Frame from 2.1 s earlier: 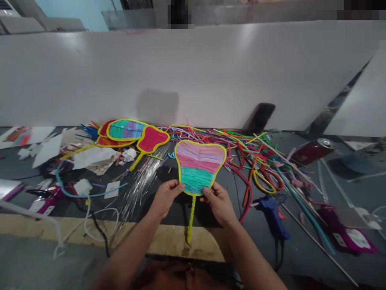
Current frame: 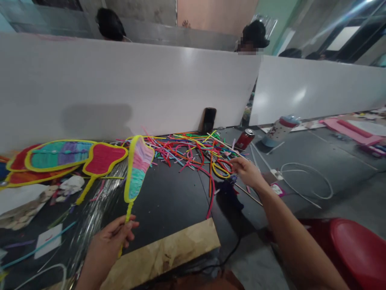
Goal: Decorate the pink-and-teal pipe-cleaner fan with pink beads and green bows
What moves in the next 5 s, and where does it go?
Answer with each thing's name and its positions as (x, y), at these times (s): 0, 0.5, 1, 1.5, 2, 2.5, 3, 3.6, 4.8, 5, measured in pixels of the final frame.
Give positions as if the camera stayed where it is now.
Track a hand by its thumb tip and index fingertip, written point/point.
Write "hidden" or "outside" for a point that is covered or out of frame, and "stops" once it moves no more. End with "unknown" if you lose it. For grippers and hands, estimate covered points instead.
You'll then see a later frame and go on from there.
pink-and-teal pipe-cleaner fan: (138, 169) (162, 191) (164, 192) (165, 193) (165, 195) (165, 195) (164, 194) (167, 194) (156, 197) (157, 197)
orange pipe cleaner: hidden hidden hidden hidden hidden hidden (202, 119) (244, 133) (209, 180) (209, 180)
left hand: (134, 222)/(133, 218) (132, 231)/(134, 227) (133, 233)/(137, 227) (137, 229)/(140, 227) (138, 232)/(142, 228) (138, 231)/(142, 228) (143, 224)/(142, 225) (148, 221)/(146, 227) (158, 227)/(155, 240) (160, 228)/(157, 243)
right hand: (234, 166)/(228, 164) (240, 163)/(239, 166) (253, 157)/(249, 156) (199, 158)/(195, 158) (171, 148)/(169, 147) (177, 154)/(177, 155) (202, 130)/(204, 135) (241, 131)/(243, 136) (218, 140)/(215, 140) (215, 138)/(215, 134)

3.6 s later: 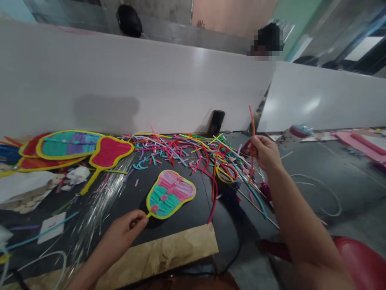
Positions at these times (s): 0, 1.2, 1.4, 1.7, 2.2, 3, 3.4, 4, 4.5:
pink-and-teal pipe-cleaner fan: (169, 194) (158, 195) stops
orange pipe cleaner: (253, 140) (212, 186) stops
yellow pipe cleaner: hidden hidden hidden (212, 142) (226, 133) hidden hidden hidden hidden
green pipe cleaner: hidden hidden hidden hidden hidden hidden hidden (235, 135) (209, 134)
left hand: (149, 219)/(146, 224) (158, 226)/(154, 238) (160, 228)/(155, 241) unknown
right hand: (250, 137)/(252, 142) (223, 144)/(220, 143) (221, 142)/(221, 137) (219, 144)/(221, 141) (236, 132)/(231, 132) (232, 138)/(232, 137) unknown

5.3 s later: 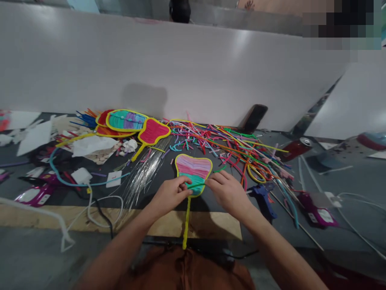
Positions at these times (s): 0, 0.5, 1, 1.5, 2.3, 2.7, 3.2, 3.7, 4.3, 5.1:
green pipe cleaner: (198, 185) (195, 175) (194, 172) (196, 175) (196, 181) (197, 180) (199, 174) (198, 176) (190, 167) (194, 172)
short green pipe cleaner: hidden (221, 167) (221, 167) (221, 167) (221, 167) (221, 167) (221, 167) (221, 167) (219, 171) (192, 174)
left hand: (191, 191)/(193, 188) (195, 177)/(191, 180) (194, 174)/(190, 176) (194, 177)/(192, 180) (195, 184)/(196, 186) (197, 182)/(195, 185) (197, 180)/(195, 178) (195, 181)/(199, 179) (189, 171)/(188, 173) (192, 175)/(195, 178)
right hand: (212, 185)/(207, 186) (204, 178)/(200, 178) (198, 176)/(195, 175) (197, 182)/(198, 181) (197, 185)/(194, 179) (197, 183)/(196, 182) (201, 175)/(200, 173) (201, 172)/(201, 178) (222, 172)/(219, 169) (197, 176)/(193, 176)

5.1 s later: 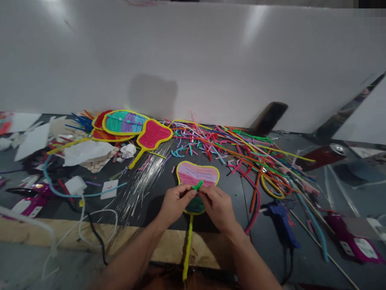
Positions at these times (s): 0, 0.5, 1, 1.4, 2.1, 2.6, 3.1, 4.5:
green pipe cleaner: (197, 186) (198, 186) (198, 188) (200, 211) (202, 195) (197, 192) (198, 190) (196, 195)
short green pipe cleaner: (195, 189) (191, 185) (193, 185) (198, 210) (199, 191) (196, 194) stops
left hand: (195, 191)/(198, 193) (196, 188)/(193, 195) (195, 188)/(190, 194) (198, 208)/(192, 212) (197, 195)/(199, 197) (199, 196)/(196, 196) (200, 195)/(195, 197) (197, 195)/(196, 194)
right hand: (201, 192)/(197, 192) (201, 193)/(197, 193) (202, 194)/(198, 195) (202, 207)/(200, 201) (208, 195)/(206, 195) (202, 197)/(200, 196) (201, 193)/(200, 202) (205, 195)/(202, 200)

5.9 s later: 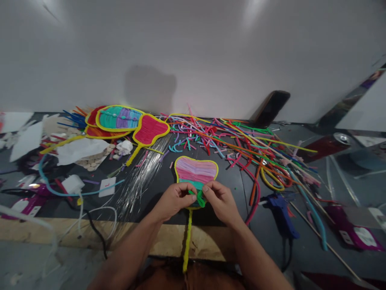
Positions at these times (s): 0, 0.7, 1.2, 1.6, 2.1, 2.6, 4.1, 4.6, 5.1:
green pipe cleaner: (200, 198) (196, 185) (196, 189) (195, 187) (193, 188) (197, 186) (204, 187) (200, 185) (199, 186)
short green pipe cleaner: (198, 198) (195, 185) (195, 189) (193, 187) (191, 187) (191, 185) (198, 185) stops
left hand: (198, 198)/(196, 197) (198, 192)/(196, 193) (196, 194)/(198, 196) (194, 195)/(192, 201) (198, 191)/(195, 194) (199, 189)/(195, 192) (206, 190)/(203, 187) (200, 186)/(199, 190) (197, 180)/(195, 183)
right hand: (203, 187)/(205, 196) (201, 190)/(199, 192) (203, 190)/(197, 185) (202, 191)/(196, 190) (205, 190)/(198, 192) (204, 190)/(200, 193) (208, 188)/(207, 188) (205, 188)/(205, 191) (201, 192)/(200, 186)

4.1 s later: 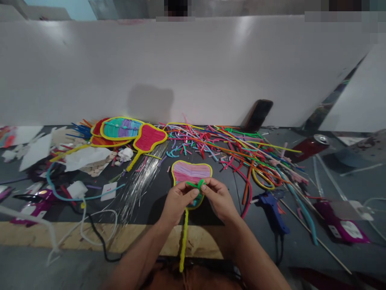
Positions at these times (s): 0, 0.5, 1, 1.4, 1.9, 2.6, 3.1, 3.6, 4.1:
left hand: (199, 189)/(197, 186) (194, 186)/(194, 190) (192, 181)/(190, 183) (191, 181)/(190, 184) (194, 181)/(193, 183) (194, 193)/(193, 182) (197, 186)/(197, 188) (195, 185)/(194, 187) (194, 188)/(194, 187)

